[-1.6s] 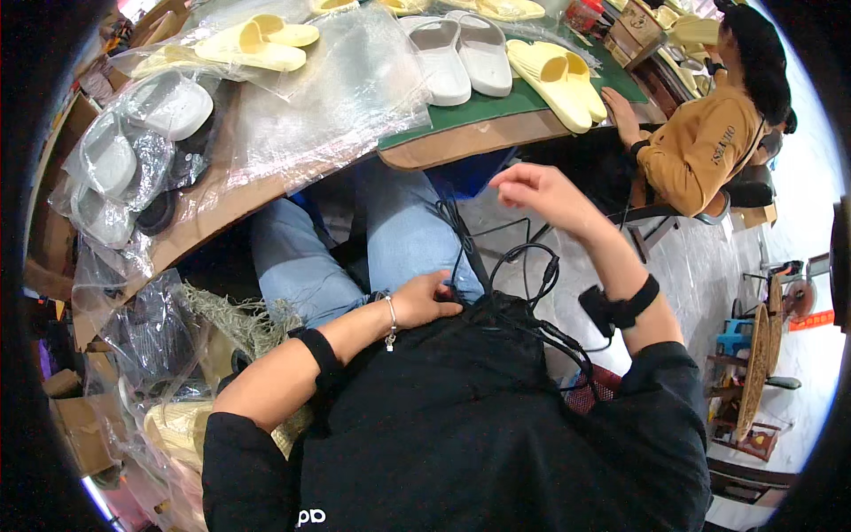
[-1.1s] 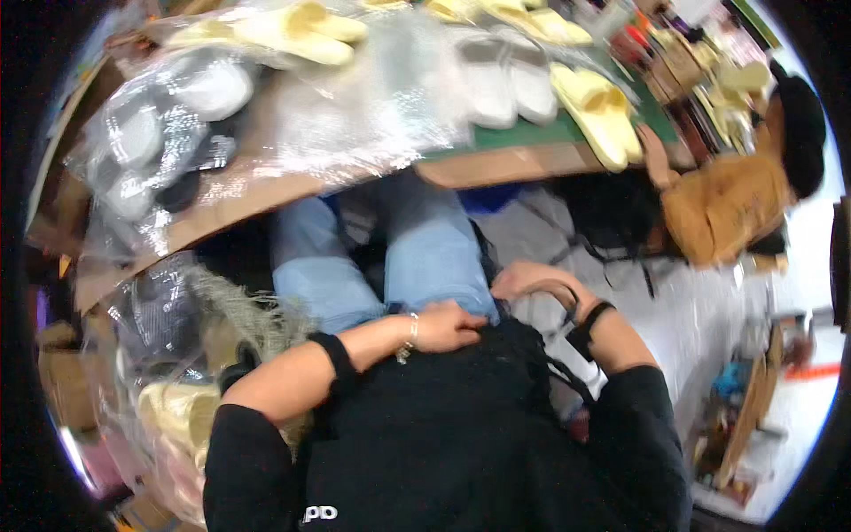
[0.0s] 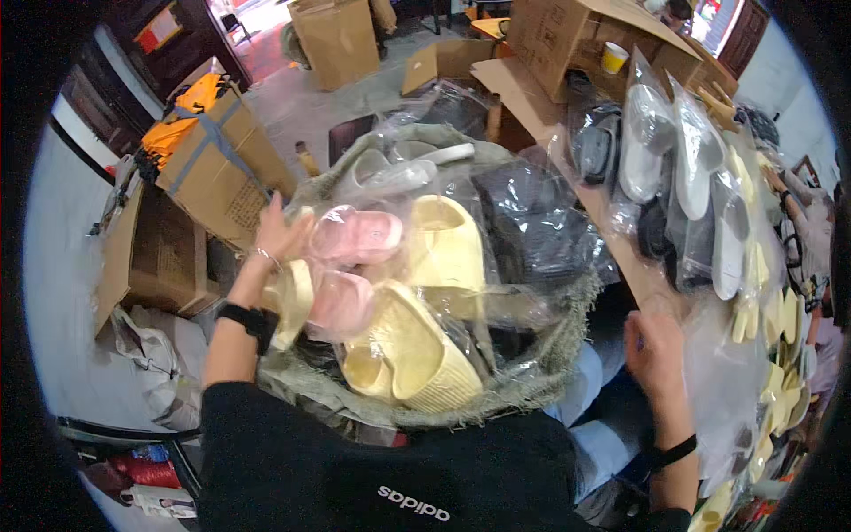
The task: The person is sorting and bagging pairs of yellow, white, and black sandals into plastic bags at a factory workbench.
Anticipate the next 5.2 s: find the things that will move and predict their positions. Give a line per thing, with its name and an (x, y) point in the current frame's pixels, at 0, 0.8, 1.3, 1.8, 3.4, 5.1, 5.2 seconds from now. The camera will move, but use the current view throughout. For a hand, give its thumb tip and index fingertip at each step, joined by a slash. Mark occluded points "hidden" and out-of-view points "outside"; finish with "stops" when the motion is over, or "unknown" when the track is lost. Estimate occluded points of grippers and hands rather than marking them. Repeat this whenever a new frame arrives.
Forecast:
green woven sack of bagged sandals: (425, 279) (435, 286) (447, 288) (419, 270) (358, 318) (420, 278) (424, 277)
bagged pair of white sandals: (710, 193) (710, 193) (710, 193) (710, 193) (386, 327) (359, 368) (359, 368)
bagged pair of yellow sandals: (746, 303) (746, 303) (746, 303) (746, 303) (746, 303) (780, 273) (790, 262)
left hand: (306, 216)/(281, 192) (265, 270)/(270, 266) (246, 220)/(247, 220) (248, 294)/(246, 293) (309, 355)/(308, 380) (254, 286)/(263, 284) (258, 285)/(264, 285)
right hand: (635, 329)/(637, 323) (580, 336)/(576, 352) (652, 331)/(654, 341) (753, 287)/(773, 301) (538, 319)/(536, 289) (808, 303)/(812, 289) (819, 311)/(822, 293)

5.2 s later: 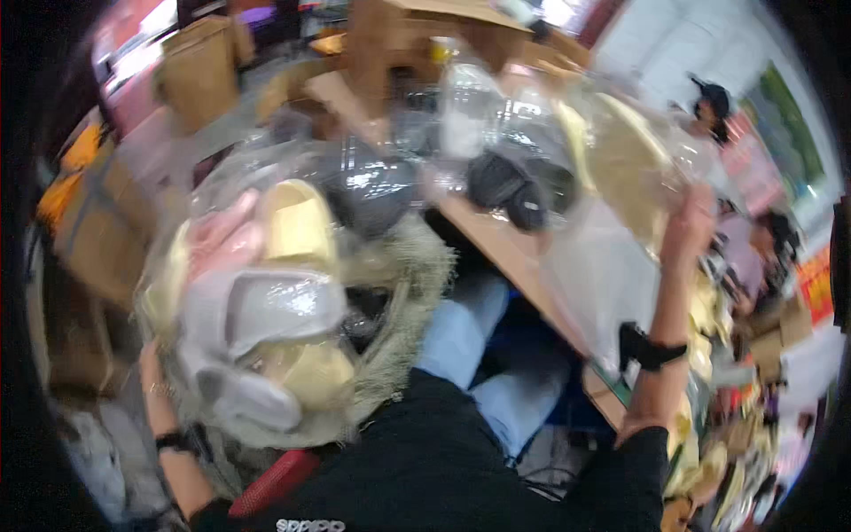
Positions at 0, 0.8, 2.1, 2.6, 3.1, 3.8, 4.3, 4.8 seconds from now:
green woven sack of bagged sandals: (293, 293) (309, 308) stops
bagged pair of yellow sandals: (628, 160) (302, 236) (290, 248) stops
pair of white ribbed sandals: (659, 353) (659, 353) (652, 351) (739, 378) (666, 400) (662, 423) (614, 407) (627, 414)
clear plastic bag: hidden hidden (602, 298) (632, 282) (589, 285) (611, 317) (616, 294) (630, 309)
left hand: (152, 339)/(158, 340) (273, 310)/(275, 257) (586, 277)/(581, 283) (607, 324)/(605, 320) (570, 335)/(569, 327) (601, 301)/(598, 297) (612, 315)/(614, 311) (623, 331)/(626, 328)
right hand: (679, 186)/(676, 171) (365, 352)/(340, 326) (657, 343)/(660, 347) (673, 351)/(675, 342) (636, 414)/(648, 403) (635, 441)/(657, 430) (614, 424)/(624, 398) (617, 425)/(625, 407)

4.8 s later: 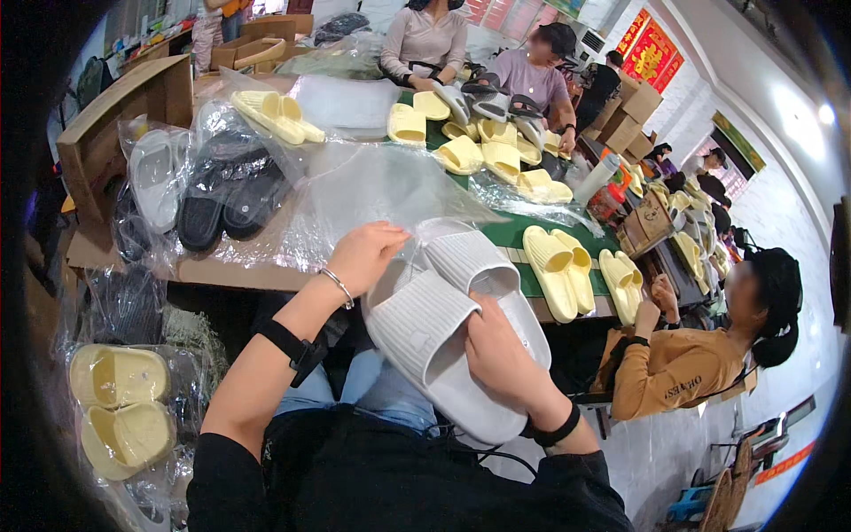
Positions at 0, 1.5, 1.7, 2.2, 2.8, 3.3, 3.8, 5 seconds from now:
pair of white ribbed sandals: (456, 326) (180, 203) (207, 202) (227, 221) (231, 229) (241, 216) (234, 212) (207, 147)
clear plastic bag: (392, 219) (203, 184) (234, 180) (244, 207) (233, 224) (243, 212) (237, 207) (208, 149)
left hand: (400, 245)/(405, 238) (276, 252)/(281, 242) (202, 328)/(197, 329) outside (304, 391)/(296, 379) (282, 455)/(270, 439) (289, 336)/(292, 304) (236, 214)/(255, 193)
right hand: (472, 334)/(465, 312) (264, 190)/(255, 176) (299, 219)/(268, 195) (307, 256)/(278, 216) (268, 313)/(255, 255) (269, 309)/(256, 252) (276, 299)/(261, 253) (289, 271)/(278, 248)

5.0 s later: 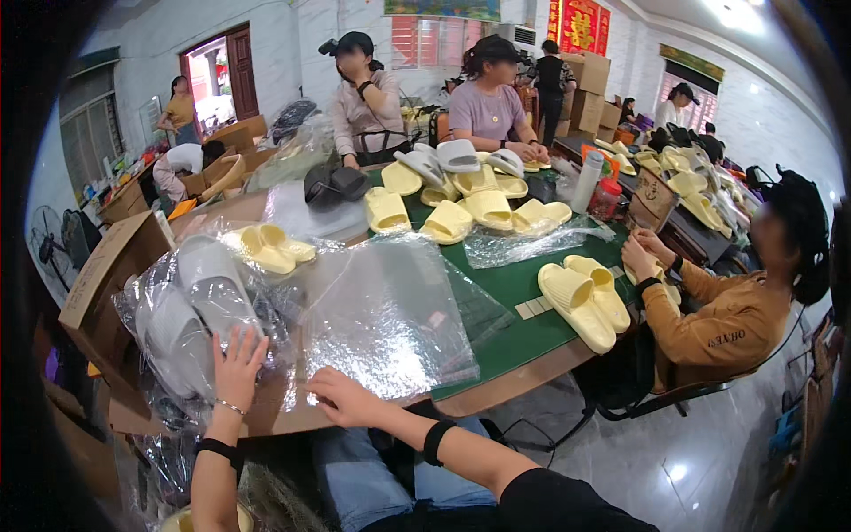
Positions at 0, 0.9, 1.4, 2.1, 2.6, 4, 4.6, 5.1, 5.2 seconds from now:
pair of white ribbed sandals: (199, 317) (206, 332) (212, 344) stops
clear plastic bag: (202, 317) (210, 330) (214, 345) stops
pair of yellow ribbed sandals: (584, 301) (584, 301) (584, 301) (546, 312) (539, 317) (537, 368) (510, 401) (510, 398) (499, 409)
clear plastic bag: (386, 317) (386, 317) (386, 317) (386, 317) (386, 317) (386, 317) (373, 326) (369, 321) (366, 326)
left hand: (254, 365)/(263, 341) (278, 397)/(274, 360) (324, 396)/(320, 362) (377, 402)/(369, 367) (365, 387)/(369, 367) (415, 360)/(404, 334) (418, 354)/(414, 333) (428, 345)/(427, 347) (417, 333)/(421, 337)
right hand: (323, 406)/(304, 389) (319, 397)/(314, 392) (489, 266)/(490, 253) (549, 296)/(557, 290) (537, 304)/(550, 299) (545, 361)/(540, 342) (525, 391)/(519, 378) (517, 394)/(514, 375) (510, 399)/(507, 381)

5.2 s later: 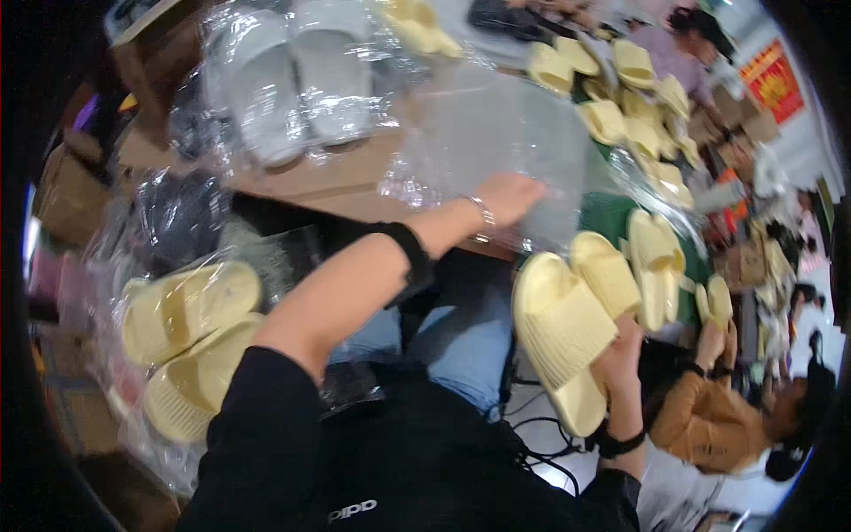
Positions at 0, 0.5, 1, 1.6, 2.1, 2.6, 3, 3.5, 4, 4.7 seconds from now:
pair of yellow ribbed sandals: (574, 326) (572, 295) (564, 266) outside outside stops
clear plastic bag: (492, 153) (510, 153) (570, 219) outside outside stops
pair of yellow ribbed sandals: (656, 263) (656, 263) (656, 263) (656, 263) (656, 263) (652, 270) (627, 277) (632, 275) (582, 328) (566, 194)
clear plastic bag: hidden hidden (507, 157) (507, 157) (507, 157) (507, 157) (519, 163) (508, 161) (506, 159) (576, 222)
left hand: (551, 194)/(542, 201) (557, 207)/(560, 200) (590, 272)/(608, 257) (446, 105)/(499, 46) (298, 62)/(309, 12) (439, 227)/(471, 187) (461, 203)/(468, 199) (483, 180)/(486, 182) (543, 218)/(552, 209) (569, 374)/(594, 373)
right hand: (585, 324)/(594, 304) (583, 308)/(593, 307) (578, 259)/(579, 259) (431, 2)/outside (644, 228)/(655, 213) (651, 261)/(668, 255) (639, 264)/(639, 257) (648, 266)/(654, 254) (580, 329)/(590, 298) (577, 180)/(583, 174)

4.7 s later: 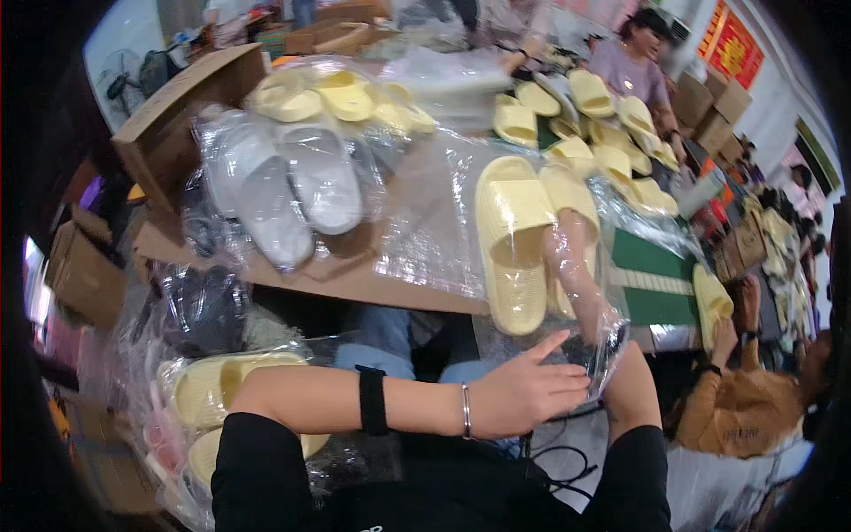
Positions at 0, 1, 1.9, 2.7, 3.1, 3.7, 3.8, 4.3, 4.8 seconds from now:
pair of yellow ribbed sandals: (536, 242) (305, 119) (286, 129) (322, 206) (331, 207) stops
clear plastic bag: (548, 266) (305, 127) (286, 136) (320, 205) stops
single yellow ribbed sandal: (569, 156) (569, 156) (563, 160) (595, 103) (675, 209) (601, 350) (613, 346) (576, 328) (594, 332)
single yellow ribbed sandal: (516, 121) (516, 121) (516, 121) (533, 124) (622, 235) (599, 286) (599, 286) (594, 271) (632, 298)
clear plastic bag: (432, 213) (432, 213) (432, 213) (432, 213) (432, 213) (484, 224) (484, 226) (496, 219) (489, 212)
left hand: (558, 402)/(582, 396) (282, 128)/(288, 89) (285, 160)/(295, 105) (428, 272)/(446, 245) (459, 318)/(476, 262) (442, 262)/(441, 258) (447, 240)/(451, 242) (467, 289)/(483, 269) (474, 256)/(479, 252)
right hand: (544, 226)/(549, 219) (581, 246)/(580, 235) (565, 178)/(588, 155) (616, 79)/(599, 80) (688, 212)/(706, 196) (594, 366)/(636, 325) (606, 358)/(634, 326) (611, 319)/(628, 286) (610, 319)/(619, 301)

